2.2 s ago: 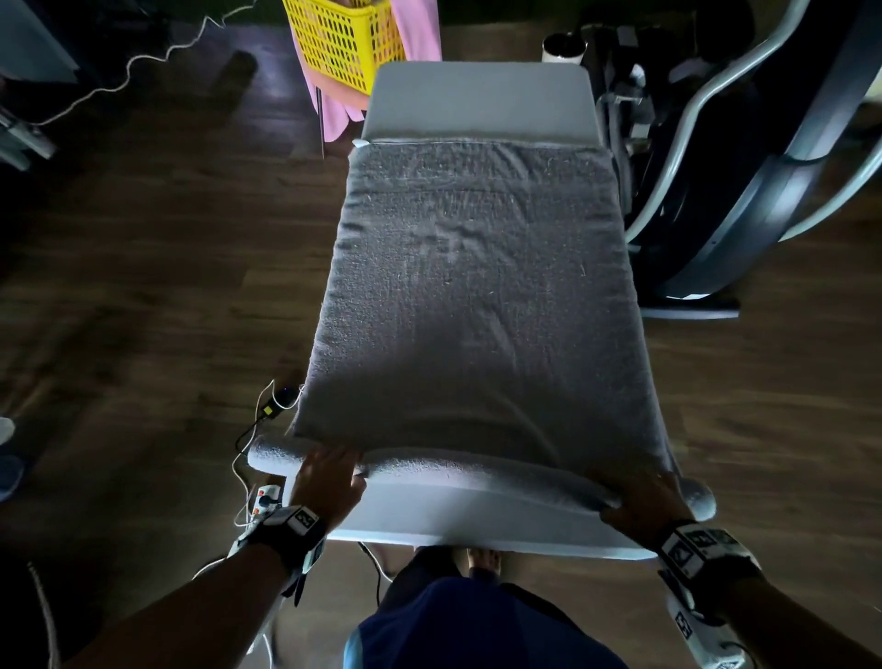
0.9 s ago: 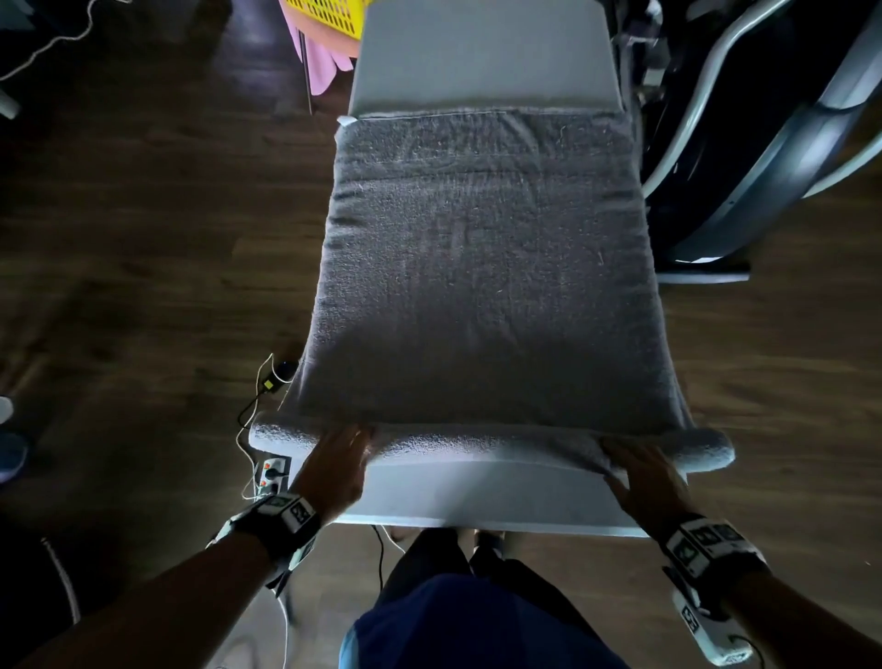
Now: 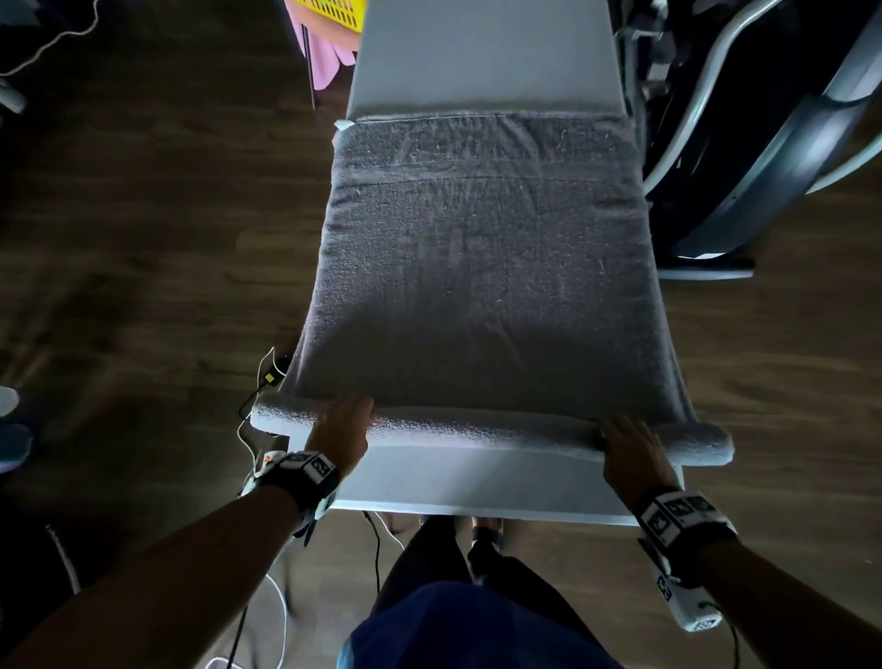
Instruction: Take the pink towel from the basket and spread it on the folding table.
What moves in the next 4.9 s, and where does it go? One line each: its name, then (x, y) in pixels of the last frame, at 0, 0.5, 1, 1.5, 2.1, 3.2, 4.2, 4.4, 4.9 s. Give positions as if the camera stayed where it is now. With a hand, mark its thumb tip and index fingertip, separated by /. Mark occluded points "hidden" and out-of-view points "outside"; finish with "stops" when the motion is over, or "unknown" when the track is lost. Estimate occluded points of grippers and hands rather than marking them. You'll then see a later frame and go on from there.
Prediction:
grey towel: (489, 287) (488, 289) (487, 290) (487, 290) (489, 324) (490, 312) (490, 304) (489, 302) (491, 326)
left hand: (346, 444)/(362, 432) (343, 461)/(364, 437) (348, 431)/(364, 413) (361, 450)/(373, 417) (346, 498)/(371, 467) (362, 460)/(377, 433) (368, 446)/(384, 403) (369, 439)/(385, 409) (367, 459)/(375, 438)
right hand: (616, 466)/(601, 444) (607, 471)/(598, 450) (602, 416)/(601, 410) (602, 453)/(589, 425) (620, 492)/(595, 456) (605, 468)/(598, 435) (598, 440)/(596, 414) (601, 440)/(595, 406) (597, 457)/(584, 443)

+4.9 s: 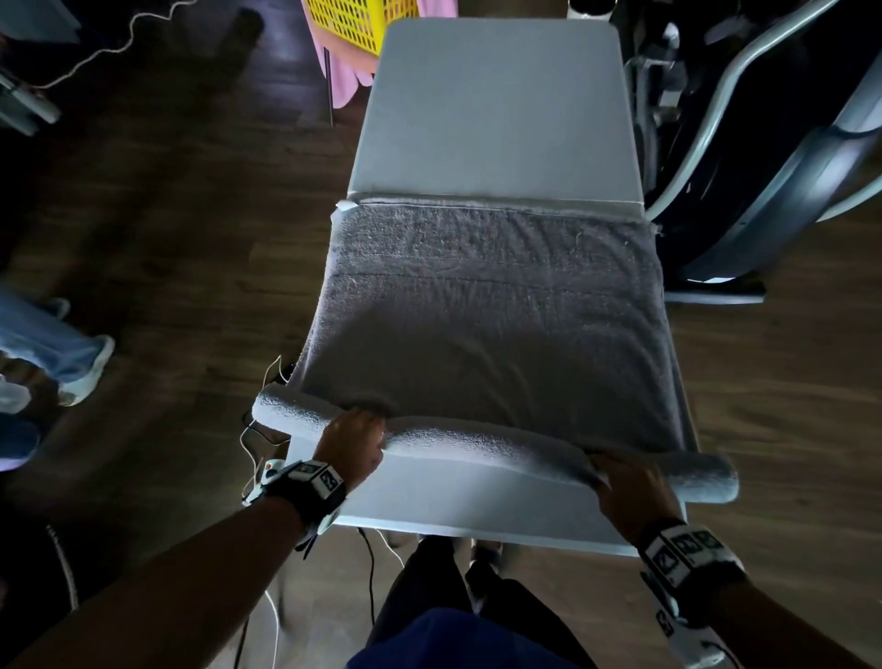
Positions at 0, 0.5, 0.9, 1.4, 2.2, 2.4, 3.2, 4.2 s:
grey towel: (493, 342) (490, 338) (491, 339) (490, 361) (491, 363) (492, 386) (495, 381) (502, 398)
left hand: (364, 471)/(374, 450) (360, 427)/(374, 419) (361, 452)/(383, 417) (373, 480)/(379, 459) (391, 446)/(375, 416) (384, 460)/(375, 456) (388, 447)/(377, 418) (380, 434)/(379, 421)
right hand: (596, 479)/(584, 464) (597, 429)/(594, 425) (586, 480)/(593, 448) (574, 472)/(577, 452) (587, 435)/(589, 405) (594, 484)/(595, 459) (595, 436)/(605, 401) (592, 437)/(599, 417)

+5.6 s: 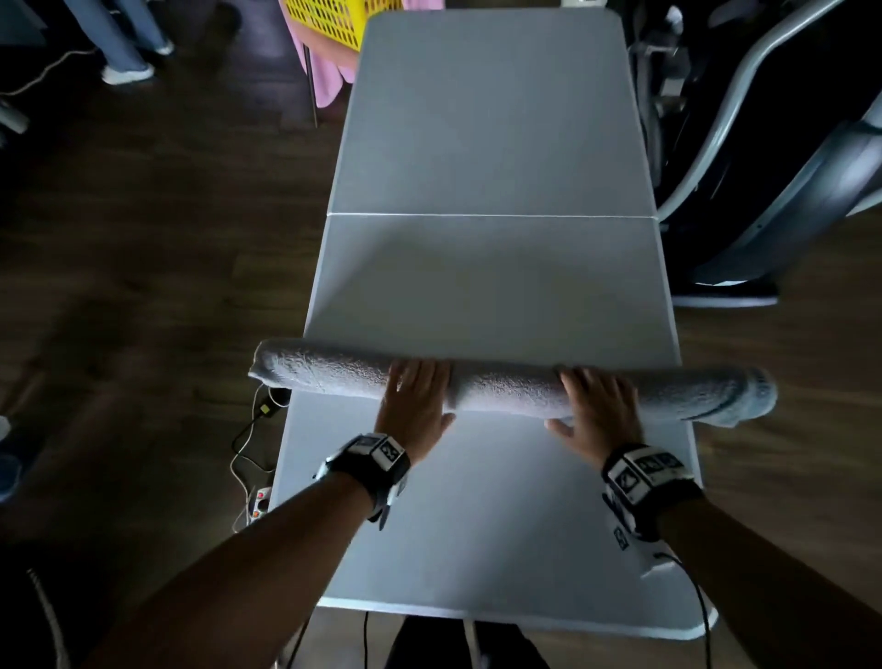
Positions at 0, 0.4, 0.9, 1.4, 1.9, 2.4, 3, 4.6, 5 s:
grey towel: (510, 388) (511, 398) (523, 488) (520, 553) (423, 504) hidden hidden hidden hidden
left hand: (451, 435)/(444, 376) (348, 416)/(340, 370) (487, 503)/(442, 448) (491, 528)/(457, 494) (337, 628)/(344, 590) unknown
right hand: (547, 435)/(559, 385) (636, 425)/(661, 390) (546, 489)/(565, 467) (533, 524)/(567, 480) (437, 495)/(496, 427) unknown

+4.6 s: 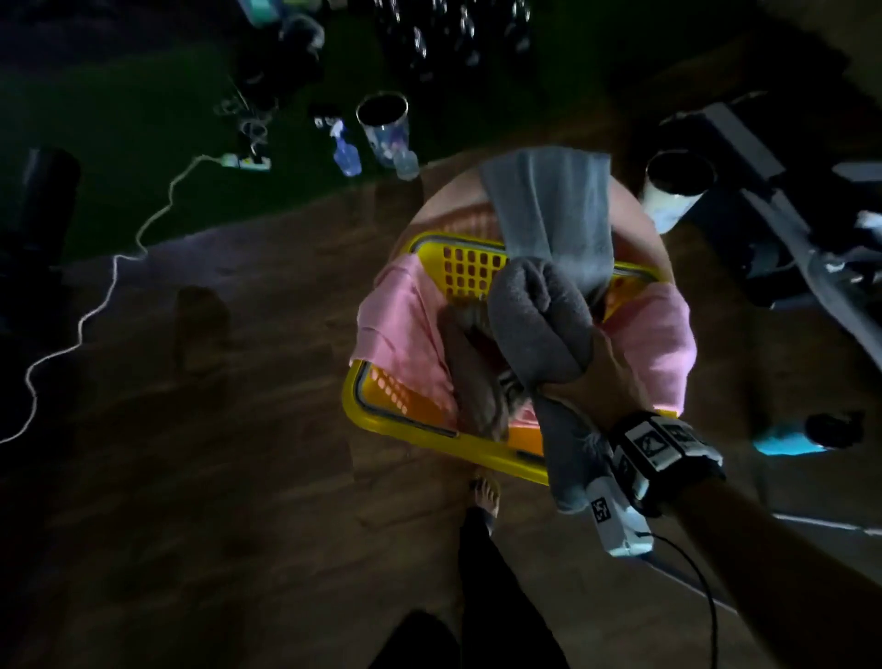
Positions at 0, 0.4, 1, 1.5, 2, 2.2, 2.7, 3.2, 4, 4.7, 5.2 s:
pink towel: (407, 338) (407, 338) (407, 338) (403, 351) (421, 346) (402, 316) (185, 151) outside (244, 505) (265, 514) (253, 497)

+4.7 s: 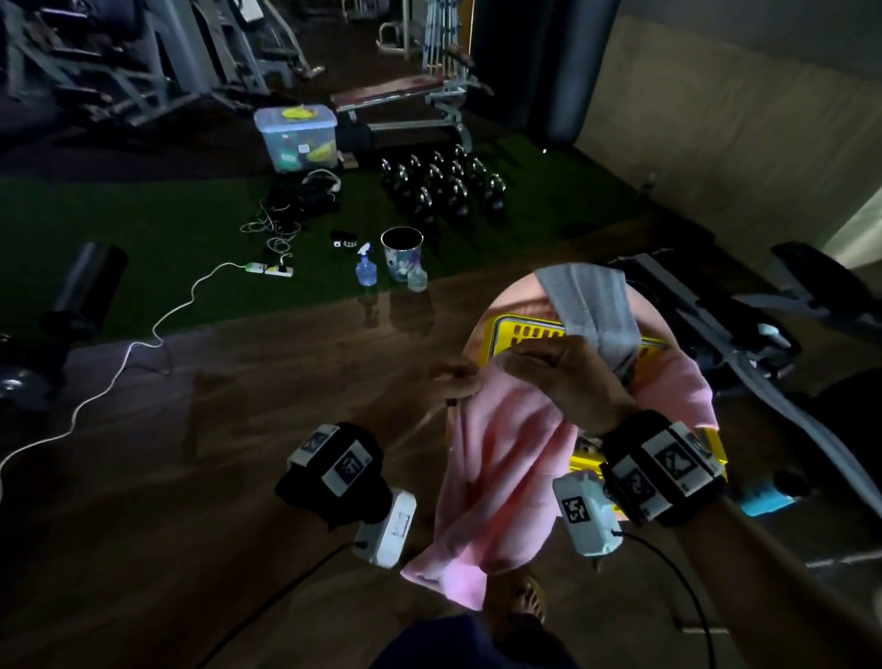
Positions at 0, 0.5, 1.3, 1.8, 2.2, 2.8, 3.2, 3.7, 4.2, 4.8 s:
pink towel: (496, 476) (502, 456) (454, 484) (429, 484) (423, 489) (416, 474) (427, 477) (422, 480) (409, 466) (400, 462)
left hand: (481, 383)/(487, 386) (465, 371)/(482, 378) (472, 341)/(474, 365) (448, 356)/(441, 379) (423, 360)/(429, 370) (438, 350)/(440, 366) (444, 336)/(436, 364) (447, 337)/(434, 362) (428, 331)/(426, 360) (417, 327)/(412, 349)
right hand: (500, 356)/(497, 369) (545, 310)/(532, 314) (481, 338)/(484, 365) (468, 341)/(463, 368) (453, 344)/(457, 376) (459, 335)/(446, 357) (447, 340)/(444, 368) (436, 357)/(441, 384) (436, 337)/(432, 357) (403, 372)/(399, 382)

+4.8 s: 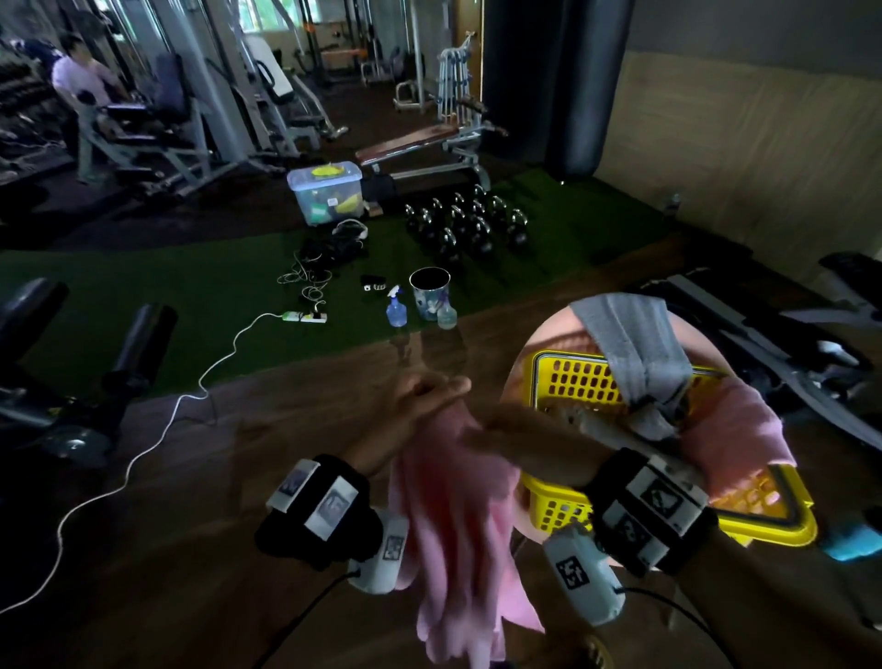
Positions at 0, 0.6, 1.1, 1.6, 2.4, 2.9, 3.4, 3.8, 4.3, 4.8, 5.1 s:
pink towel: (458, 524) (468, 492) (464, 484) (462, 481) (479, 479) (460, 481) (462, 477) (467, 465) (463, 490) (475, 467) (578, 462)
left hand: (469, 381)/(463, 403) (467, 357)/(464, 382) (476, 341)/(462, 381) (465, 328)/(443, 369) (476, 363)/(460, 371) (485, 338)/(483, 351) (457, 328)/(469, 335) (458, 322)/(463, 346) (459, 335)/(455, 362) (481, 348)/(493, 349) (595, 339)/(577, 366)
right hand: (456, 429)/(453, 440) (488, 368)/(481, 375) (488, 349)/(480, 361) (471, 362)/(465, 381) (491, 333)/(487, 362) (481, 333)/(470, 322) (446, 331)/(473, 351) (459, 328)/(493, 356) (452, 376)/(466, 379) (480, 363)/(514, 366) (617, 362)/(631, 371)

